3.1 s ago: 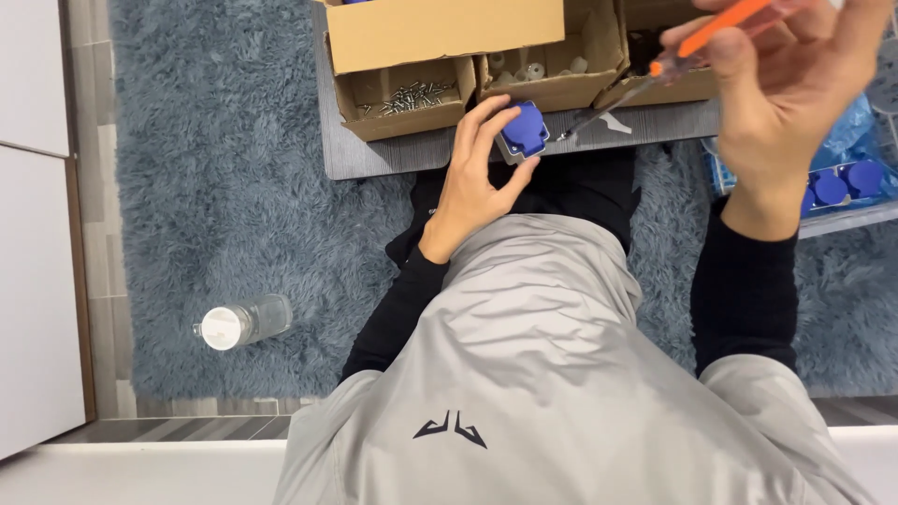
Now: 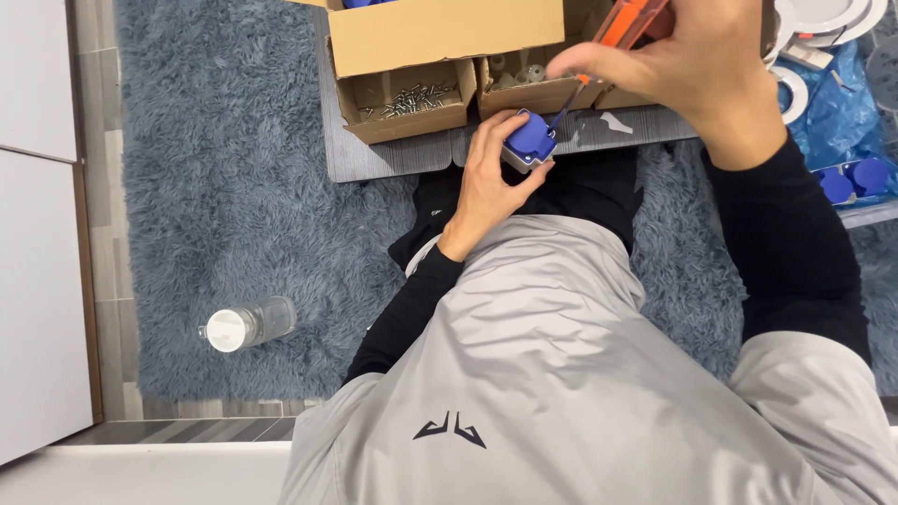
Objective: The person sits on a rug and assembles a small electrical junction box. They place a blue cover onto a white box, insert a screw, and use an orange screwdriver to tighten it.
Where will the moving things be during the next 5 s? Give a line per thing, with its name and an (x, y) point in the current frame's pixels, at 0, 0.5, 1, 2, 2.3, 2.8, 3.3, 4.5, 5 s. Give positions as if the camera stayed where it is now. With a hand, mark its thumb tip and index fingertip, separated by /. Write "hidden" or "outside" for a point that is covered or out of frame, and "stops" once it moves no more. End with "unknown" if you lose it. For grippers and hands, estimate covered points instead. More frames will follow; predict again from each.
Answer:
right hand: (558, 63)/(638, 26) (600, 83)/outside (589, 57)/outside (601, 56)/outside (571, 68)/outside (567, 68)/outside (566, 60)/outside (558, 59)/outside (575, 57)/outside

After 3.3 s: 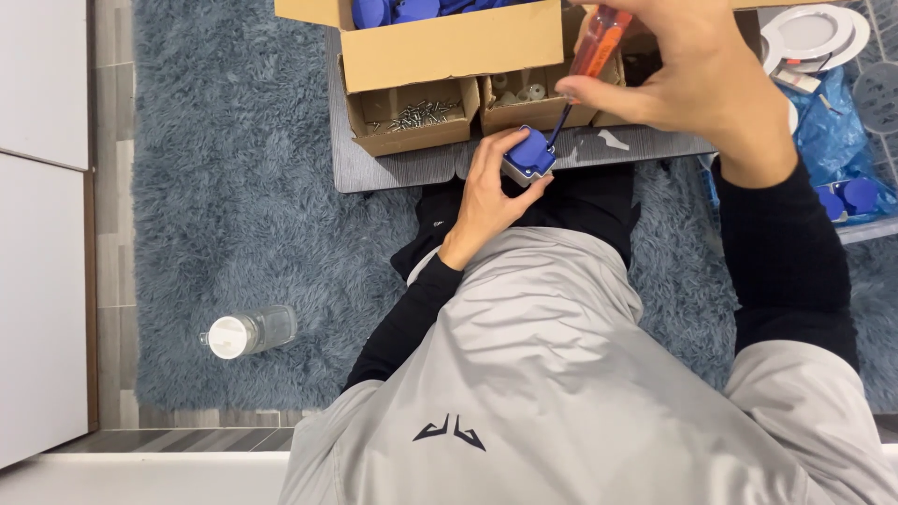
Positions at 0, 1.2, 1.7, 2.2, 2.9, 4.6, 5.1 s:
right hand: (563, 81)/(585, 12) (555, 79)/(582, 15) (571, 78)/(607, 26) (601, 73)/(581, 21) (542, 91)/(607, 38) (562, 71)/(605, 42) (598, 76)/(574, 53)

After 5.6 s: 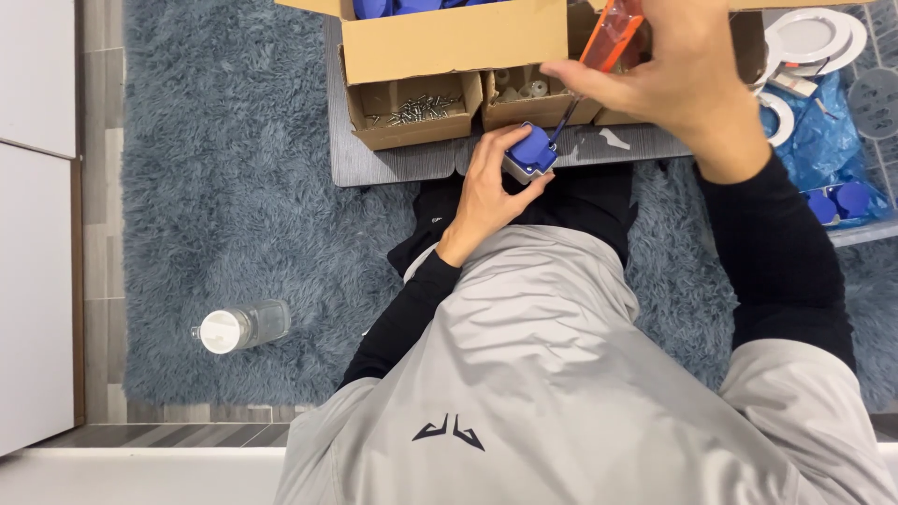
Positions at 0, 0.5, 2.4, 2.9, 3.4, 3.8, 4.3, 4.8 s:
orange-handled screwdriver: (589, 75) (588, 76) hidden hidden (594, 64) (603, 60) (618, 65) (673, 185)

